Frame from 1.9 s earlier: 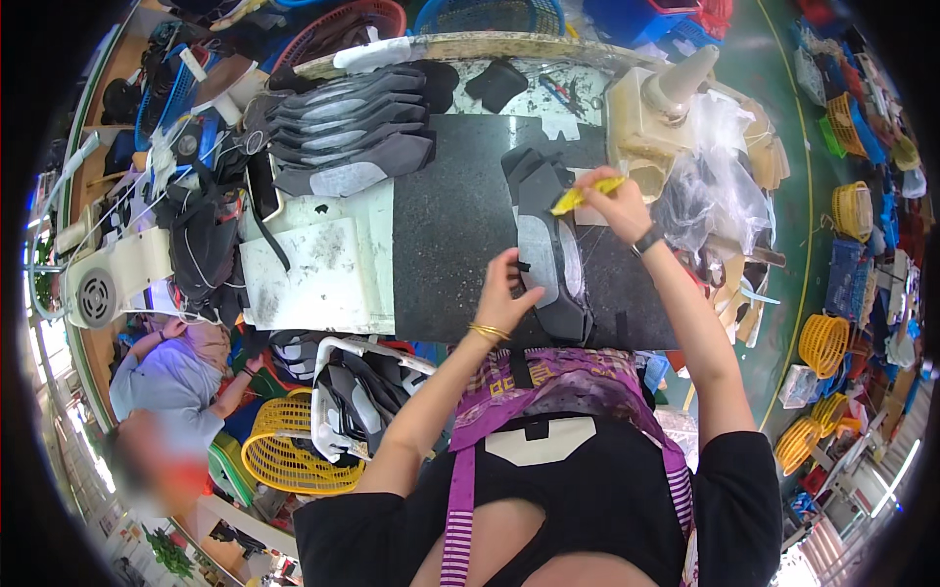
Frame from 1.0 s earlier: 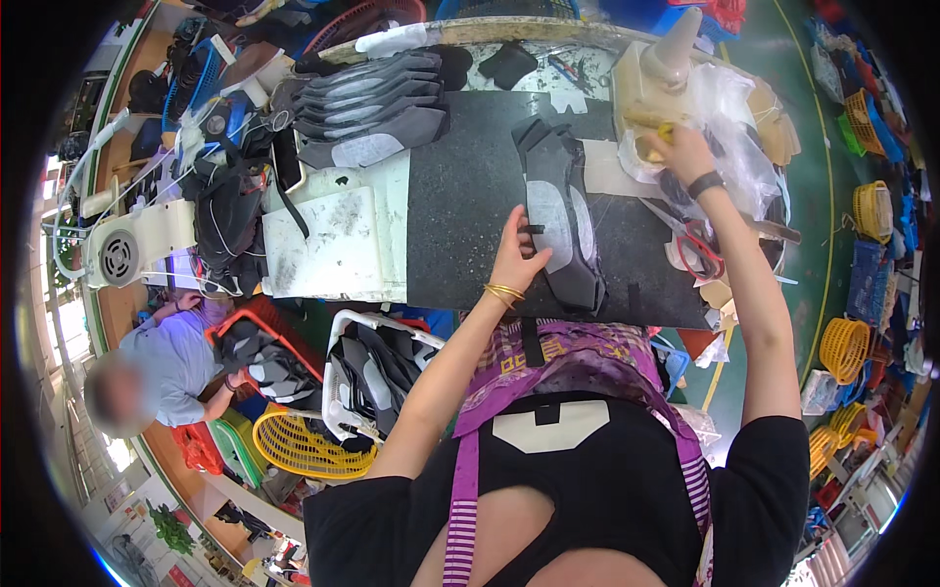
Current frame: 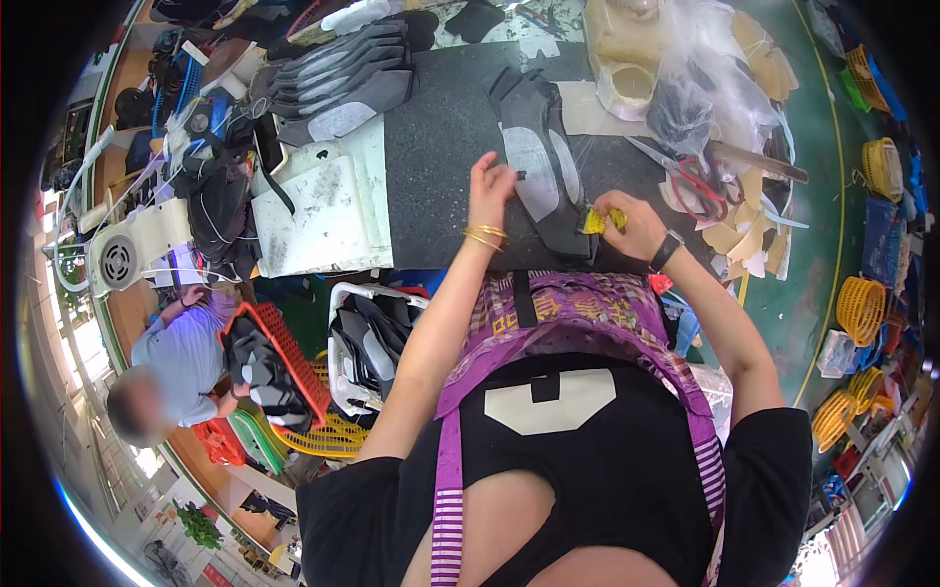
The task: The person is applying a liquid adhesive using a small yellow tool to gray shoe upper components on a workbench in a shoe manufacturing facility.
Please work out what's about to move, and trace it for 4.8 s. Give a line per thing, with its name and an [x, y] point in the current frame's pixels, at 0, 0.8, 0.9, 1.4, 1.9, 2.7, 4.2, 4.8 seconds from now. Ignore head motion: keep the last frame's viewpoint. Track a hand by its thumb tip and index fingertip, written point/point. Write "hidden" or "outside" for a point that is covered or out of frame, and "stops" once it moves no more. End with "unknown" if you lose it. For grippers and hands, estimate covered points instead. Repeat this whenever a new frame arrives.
yellow glue brush: [602, 220] [549, 155] [602, 166] [599, 182] [650, 76] [544, 86] [582, 114] [593, 185]
gray shoe upper piece: [535, 167] [547, 169] [560, 169] [388, 157] [352, 139] [346, 128] stops
gray shoe upper piece: hidden hidden hidden [537, 155] [537, 155] [552, 168] [565, 179] [566, 177]
left hand: [519, 176]/[495, 152] [520, 154]/[525, 147] [538, 183]/[539, 165] [364, 176]/[336, 167] [340, 159]/[319, 164] [541, 201]/[537, 171] [538, 159]/[534, 152] [555, 170]/[550, 155]
right hand: [605, 221]/[607, 211] [554, 144]/[560, 142] [587, 170]/[576, 159] [583, 188]/[567, 178] [646, 65]/[661, 76] [536, 81]/[562, 92] [578, 105]/[593, 123] [599, 181]/[594, 171]

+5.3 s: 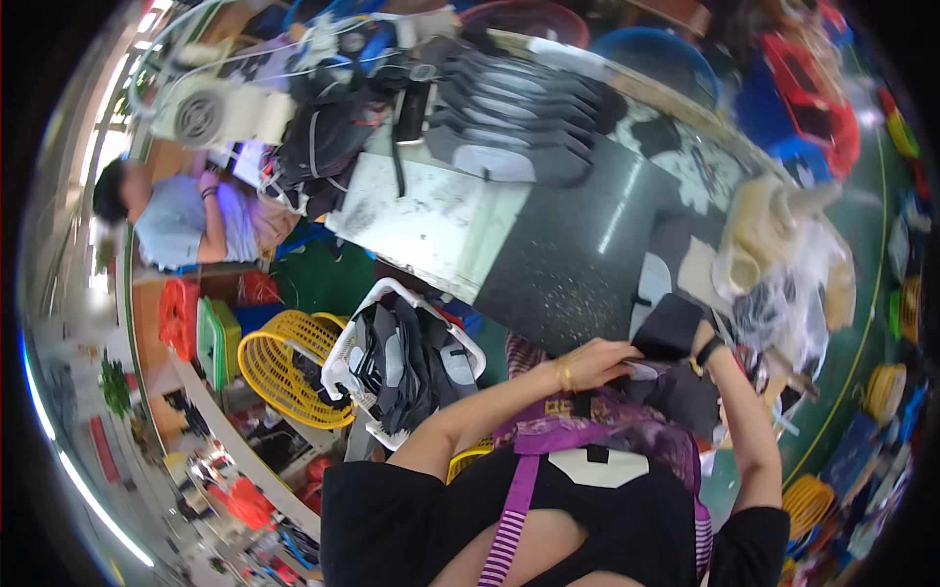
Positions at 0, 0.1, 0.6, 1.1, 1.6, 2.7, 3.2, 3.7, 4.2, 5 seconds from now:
yellow glue brush: [671, 328] [668, 326] [703, 292] [758, 263] [699, 259] [679, 379] [664, 362] [707, 285] [734, 306] hidden
gray shoe upper piece: [664, 340] [596, 308] [463, 179] [495, 175] [495, 175] [495, 175] [495, 175] [495, 175] [495, 175] hidden
gray shoe upper piece: [656, 274] [656, 274] [656, 274] [656, 274] [666, 301] [666, 309] [649, 301] [659, 300] [579, 273] [481, 193]
fanned stack of gray shoe uppers: [514, 107] [514, 107] [514, 107] [514, 107] [514, 107] [514, 107] [514, 107] [514, 107] [514, 107] [502, 124]
left hand: [621, 364]/[632, 352] [575, 311]/[571, 287] [464, 184]/[441, 171] [559, 257]/[553, 233] [626, 332]/[636, 297] [622, 322]/[628, 293] [633, 267]/[628, 254] [652, 284]/[641, 273] [565, 288]/[549, 255] [478, 212]/[472, 204]
right hand: [661, 338]/[660, 328] [666, 338]/[662, 328] [712, 288]/[716, 270] [737, 255]/[749, 267] [687, 237]/[691, 236] [669, 373]/[670, 366] [653, 346]/[661, 349] [697, 284]/[699, 277] [754, 315]/[754, 282] [539, 66]/[540, 68]

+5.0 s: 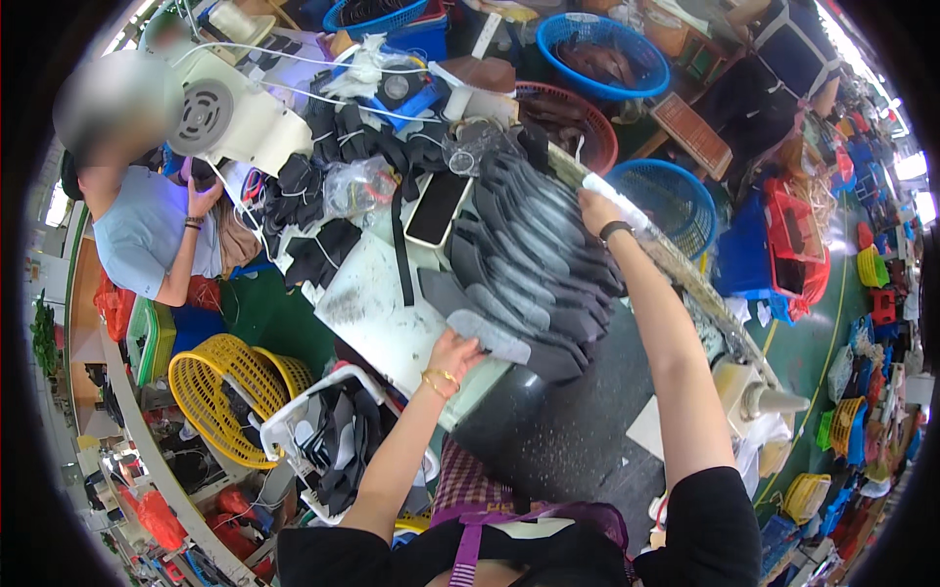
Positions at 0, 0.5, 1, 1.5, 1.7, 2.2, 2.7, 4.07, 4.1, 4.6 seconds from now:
gray shoe upper piece: [493, 332] [508, 318] [538, 303] [536, 310] stops
fanned stack of gray shoe uppers: [529, 252] [539, 242] [564, 236] [572, 235] stops
bunch of gray shoe uppers: hidden hidden hidden [358, 449] [362, 447] [355, 449] [340, 470] [628, 544] stops
gray shoe upper piece: hidden hidden hidden hidden hidden hidden hidden [451, 475] [476, 479] [562, 485]
left hand: [477, 338]/[469, 322] [494, 329]/[489, 310] [526, 310]/[511, 297] [390, 449]/[361, 443] [408, 451]/[362, 437] [395, 458]/[370, 432] [336, 462]/[335, 451] [435, 485]/[431, 452] [461, 486]/[457, 451] [567, 518]/[551, 492]
right hand: [581, 196]/[580, 196] [586, 187]/[587, 174] [605, 324]/[596, 296] [554, 393]/[539, 375] [530, 423]/[515, 410] [414, 450]/[396, 444] [382, 459]/[379, 459] [647, 510]/[657, 471] [642, 528]/[649, 481] [617, 487]/[658, 452]

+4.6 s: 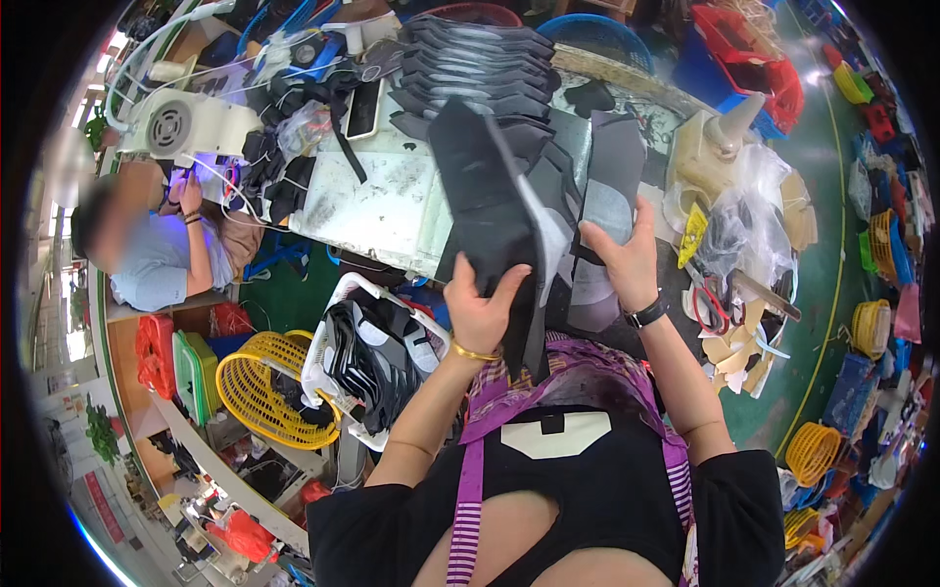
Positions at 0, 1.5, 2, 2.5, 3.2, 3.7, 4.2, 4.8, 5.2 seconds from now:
yellow glue brush: [692, 235] [692, 235] [692, 235] [692, 235] [692, 235] [692, 235] [706, 194] [607, 151] [593, 135]
bunch of gray shoe uppers: [555, 205] [555, 205] [555, 205] [578, 219] [539, 250] [557, 221] [579, 221] stops
gray shoe upper piece: [502, 227] [533, 297] [488, 270] [549, 234] [546, 236] [559, 206] [570, 206] [580, 216] [579, 218]
left hand: [527, 266]/[501, 246] [509, 295]/[546, 283] [498, 290]/[483, 259] [553, 247]/[541, 230] [523, 247]/[536, 242] [542, 212]/[531, 202] [549, 217]/[536, 187] [578, 250]/[576, 211] [581, 252]/[575, 214]
right hand: [581, 230]/[618, 194] [541, 259]/[523, 235] [552, 236]/[577, 192] [580, 235]/[574, 223] [571, 252]/[575, 227] [654, 253]/[662, 231] [704, 207]/[708, 198] [607, 157]/[607, 152] [584, 136]/[596, 141]

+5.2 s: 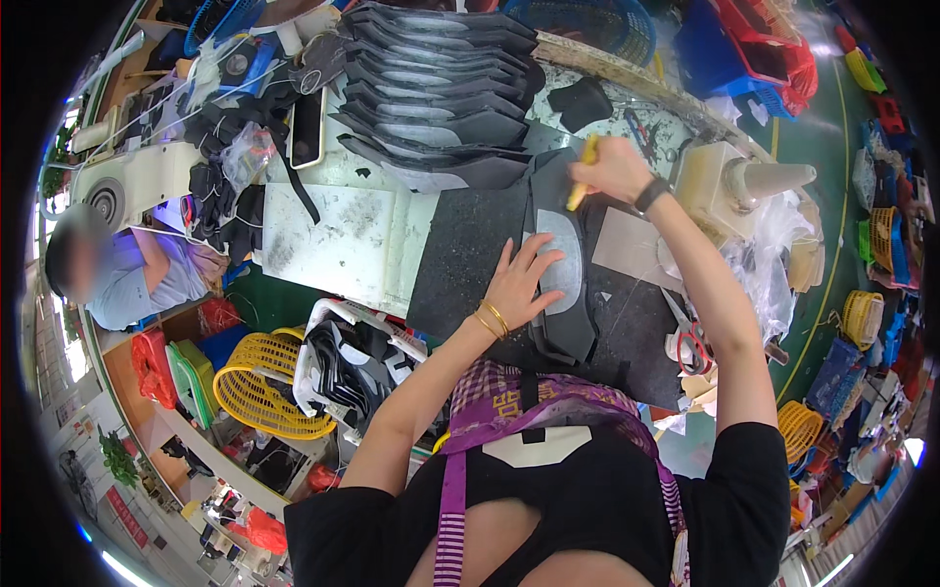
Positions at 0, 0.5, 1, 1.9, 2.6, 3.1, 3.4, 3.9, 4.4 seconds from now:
yellow glue brush: [583, 172] [601, 230] [688, 249] [614, 330] [590, 255] [597, 269] [615, 279] [705, 241] [628, 194]
gray shoe upper piece: [560, 260] [555, 259] [554, 257] [559, 251] [559, 253] [534, 303] [420, 193] stops
left hand: [560, 299]/[555, 256] [552, 292]/[532, 240] [546, 292]/[530, 237] [547, 228]/[524, 204] [544, 217]/[541, 215] [516, 310]/[511, 279] [408, 200]/[381, 181] [405, 210]/[396, 208] [559, 309]/[554, 271]
right hand: [571, 160]/[586, 162] [593, 218]/[601, 229] [673, 226]/[683, 248] [610, 319]/[610, 306] [576, 245]/[590, 240] [602, 276]/[580, 254] [611, 286]/[595, 261] [692, 228]/[712, 244] [622, 187]/[621, 184]

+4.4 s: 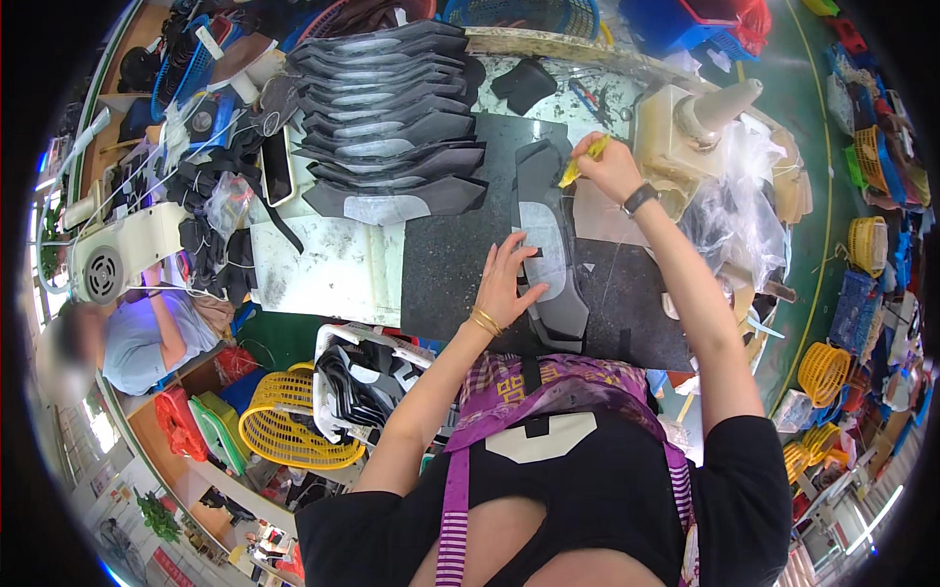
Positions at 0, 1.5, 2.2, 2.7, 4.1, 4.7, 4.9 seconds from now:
yellow glue brush: [583, 160] [602, 292] [571, 272] [563, 214] [675, 190] [555, 199] [556, 224]
gray shoe upper piece: [546, 248] [544, 250] [539, 239] [548, 243] [392, 221] stops
left hand: [544, 288]/[531, 251] [535, 278]/[516, 237] [531, 212]/[509, 190] [515, 196]/[525, 202] [459, 262]/[447, 246] [543, 288]/[522, 254] [550, 287]/[522, 249]
right hand: [579, 155]/[579, 153] [605, 289]/[599, 280] [556, 283]/[575, 275] [550, 221]/[568, 223] [657, 184]/[679, 195] [545, 179]/[565, 188] [547, 223]/[562, 223]

